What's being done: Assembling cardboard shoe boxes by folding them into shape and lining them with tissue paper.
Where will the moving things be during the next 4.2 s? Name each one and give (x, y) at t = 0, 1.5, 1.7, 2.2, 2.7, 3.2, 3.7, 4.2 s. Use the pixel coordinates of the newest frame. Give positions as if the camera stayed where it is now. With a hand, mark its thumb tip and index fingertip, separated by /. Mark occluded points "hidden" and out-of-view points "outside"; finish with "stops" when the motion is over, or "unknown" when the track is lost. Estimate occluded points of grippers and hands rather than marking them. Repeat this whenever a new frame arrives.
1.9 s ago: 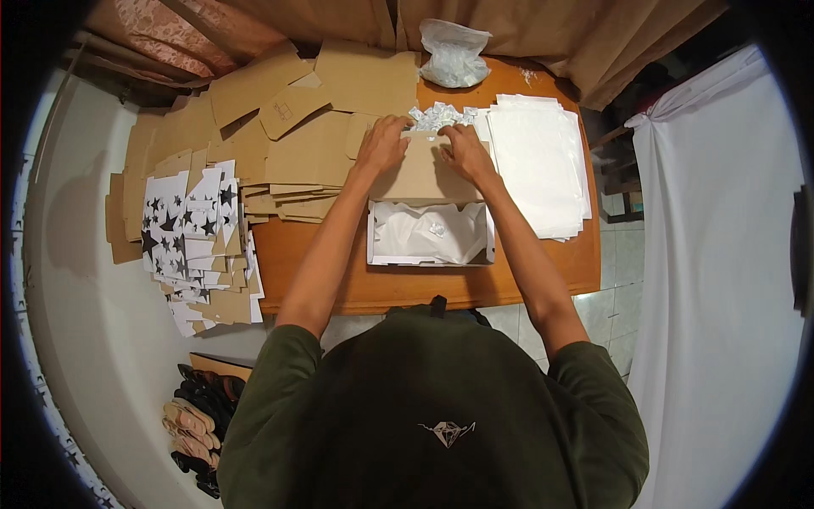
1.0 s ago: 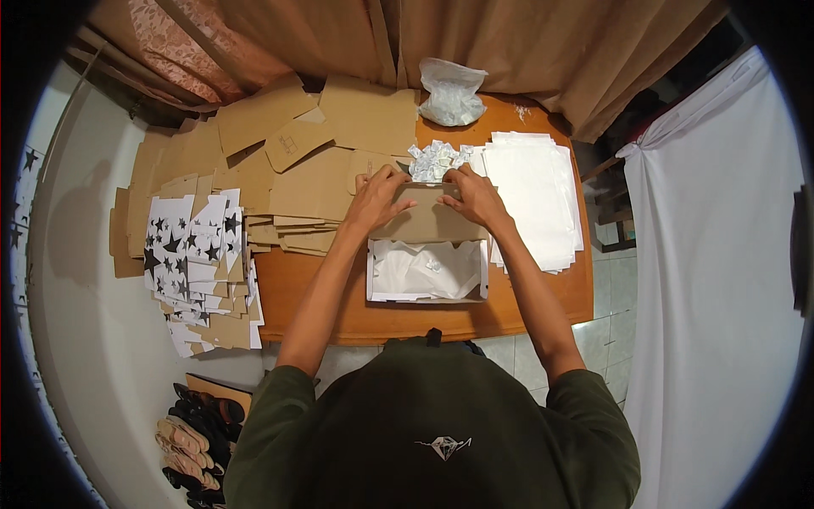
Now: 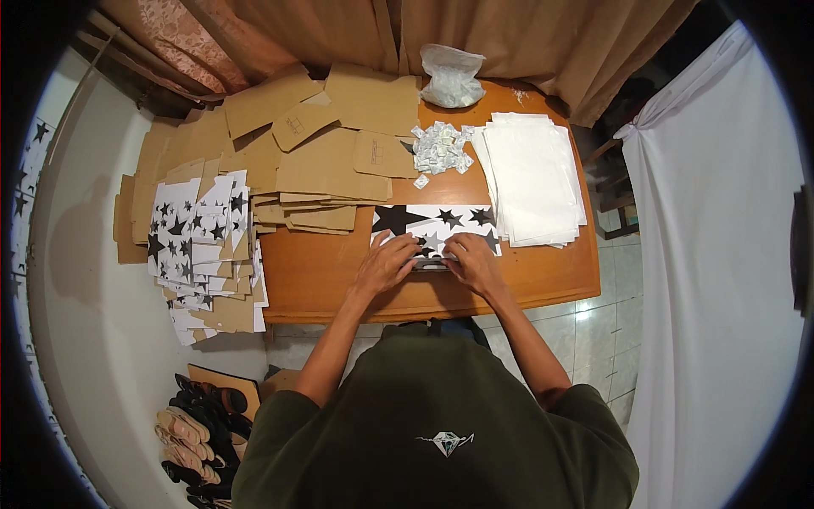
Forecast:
left hand: (414, 263)/(418, 250) (426, 270)/(425, 263) (427, 271)/(426, 261) (429, 260)/(430, 252) (431, 236)/(431, 231) (429, 259)/(430, 252) stops
right hand: (446, 261)/(448, 250) (449, 275)/(445, 260) (457, 276)/(455, 253) (463, 267)/(471, 248) (473, 269)/(475, 258) (470, 279)/(473, 262) stops

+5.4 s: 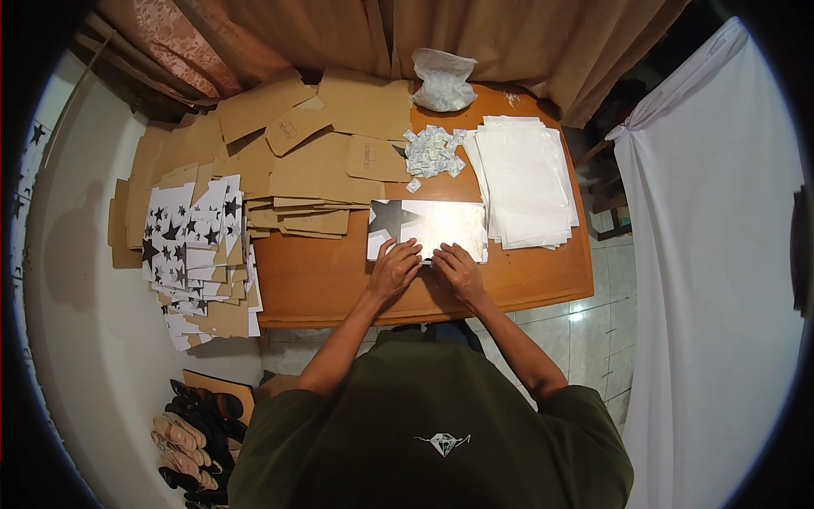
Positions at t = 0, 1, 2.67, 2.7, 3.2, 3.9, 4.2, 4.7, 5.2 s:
white shoe box with black stars: (427, 232) (426, 231) (421, 339) (417, 354) outside hidden hidden hidden hidden
left hand: (418, 265)/(419, 258) (419, 268)/(419, 264) (450, 353)/(409, 377) (446, 365)/(406, 390) outside unknown
right hand: (439, 270)/(435, 257) (438, 264)/(436, 253) (452, 311)/(428, 284) (449, 321)/(422, 297) (415, 497)/(379, 508) unknown

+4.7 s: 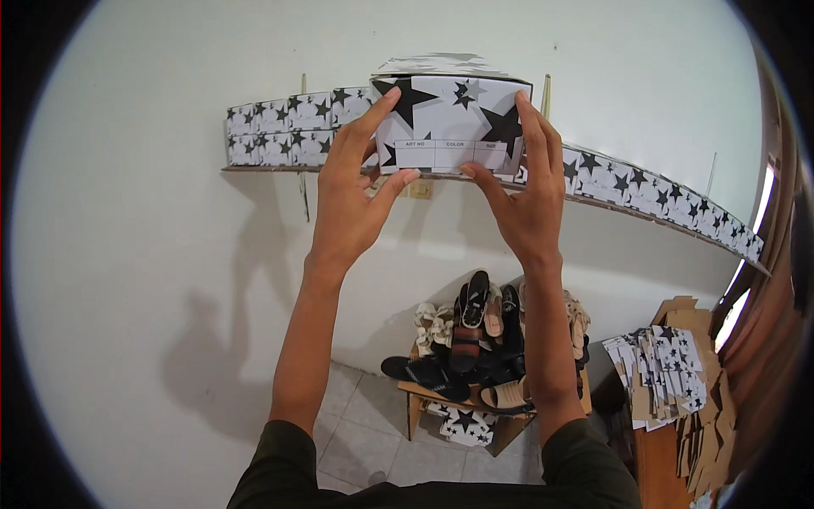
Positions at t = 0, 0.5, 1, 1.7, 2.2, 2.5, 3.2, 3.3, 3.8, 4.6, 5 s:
white shoe box with black stars: (452, 122) (432, 104) (434, 101) (435, 107) (433, 107) (432, 101) (432, 101) (432, 101) hidden hidden hidden
left hand: (415, 179)/(393, 96) (394, 135)/(385, 86) (405, 121)/(399, 90) (406, 130)/(401, 102) (414, 150)/(407, 121) (415, 149)/(405, 121) (480, 339)/(489, 328) (503, 361)/(511, 352) (601, 417)/(604, 408) (653, 382)/(653, 376) (659, 386)/(665, 372)
right hand: (465, 167)/(520, 96) (426, 126)/(456, 82) (430, 118)/(453, 93) (431, 126)/(450, 103) (431, 142)/(441, 124) (431, 147)/(443, 125) (532, 361)/(557, 350) (552, 392)/(576, 383) (634, 450)/(650, 446) (671, 406)/(680, 402) (670, 400)/(684, 393)

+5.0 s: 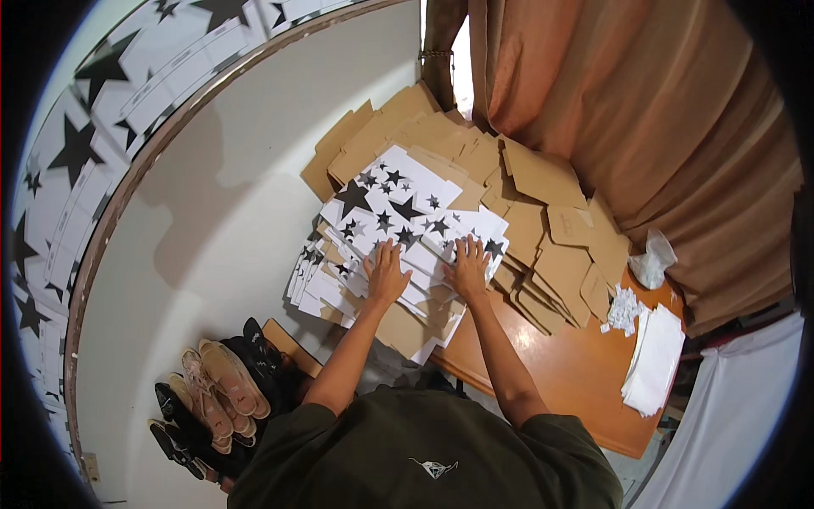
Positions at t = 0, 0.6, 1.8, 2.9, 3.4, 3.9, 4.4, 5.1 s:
foldable star-patterned shoe box: (410, 216) (409, 210) (459, 223) (577, 379) (628, 416) (646, 400) (651, 379) (644, 370)
left hand: (408, 272)/(398, 248) (399, 262)/(398, 245) (410, 201)/(409, 193) (579, 345)/(583, 329) (628, 405)/(622, 363) (642, 399)/(641, 360) (615, 362)/(627, 333) (610, 374)/(631, 340)
right hand: (443, 268)/(456, 241) (439, 263)/(448, 242) (510, 240)/(519, 219) (588, 421)/(600, 382) (619, 437)/(631, 398) (622, 434)/(639, 401) (668, 394)/(671, 380) (631, 369)/(662, 365)

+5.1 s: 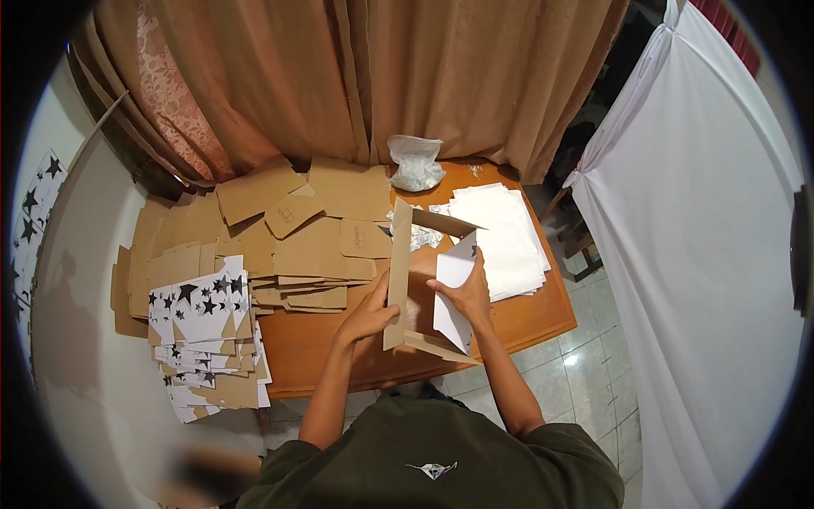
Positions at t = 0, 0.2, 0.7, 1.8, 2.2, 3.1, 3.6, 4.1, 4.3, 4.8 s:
foldable star-patterned shoe box: (431, 280) (437, 274) (448, 276) (448, 281) (445, 279) (436, 275) (426, 269) (424, 257) stops
left hand: (396, 311)/(398, 262) (402, 305)/(400, 258) (417, 302)/(412, 246) (442, 308)/(434, 257) (443, 295)/(435, 257) (439, 292)/(426, 251) (427, 281)/(408, 246) (427, 274)/(406, 237) (427, 274)/(405, 235) (430, 279)/(411, 238)
right hand: (428, 285)/(482, 249) (432, 286)/(480, 243) (452, 269)/(489, 234) (451, 274)/(486, 222) (451, 268)/(482, 219) (451, 279)/(465, 250) (469, 366)/(445, 297) (451, 297)/(459, 280) (453, 296)/(463, 275) (448, 293)/(462, 287)

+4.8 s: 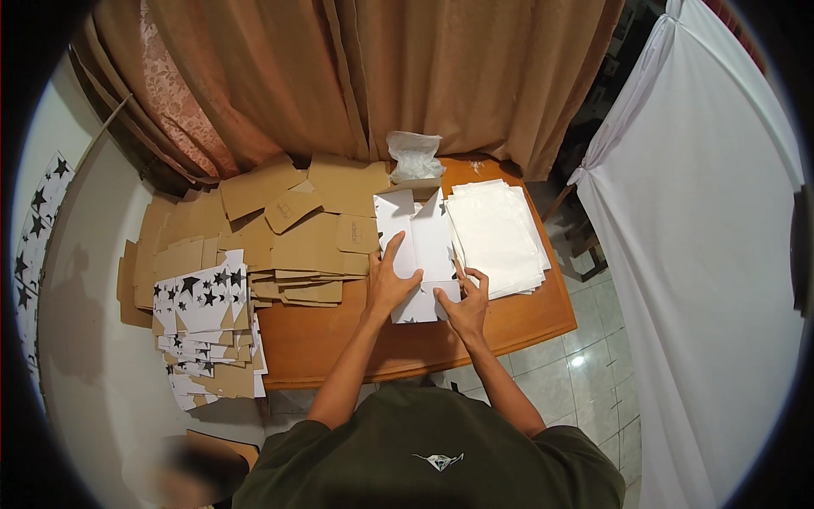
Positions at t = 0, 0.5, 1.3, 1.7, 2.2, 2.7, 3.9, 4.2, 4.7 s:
foldable star-patterned shoe box: (416, 256) (419, 253) (428, 255) (429, 251) (432, 255) (433, 256) (420, 242) (421, 270) (410, 283)
left hand: (419, 275)/(401, 233) (423, 275)/(407, 233) (425, 281)/(423, 241) (422, 274)/(419, 235) (428, 278)/(424, 237) (428, 277)/(424, 237) (398, 290)/(380, 244) (398, 319)/(387, 298) (390, 333)/(359, 319)
right hand: (437, 290)/(452, 283) (435, 288)/(453, 282) (471, 207)/(479, 197) (448, 230)/(458, 212) (455, 234)/(465, 202) (447, 230)/(482, 188) (460, 297)/(476, 234) (440, 332)/(450, 284) (431, 337)/(433, 310)

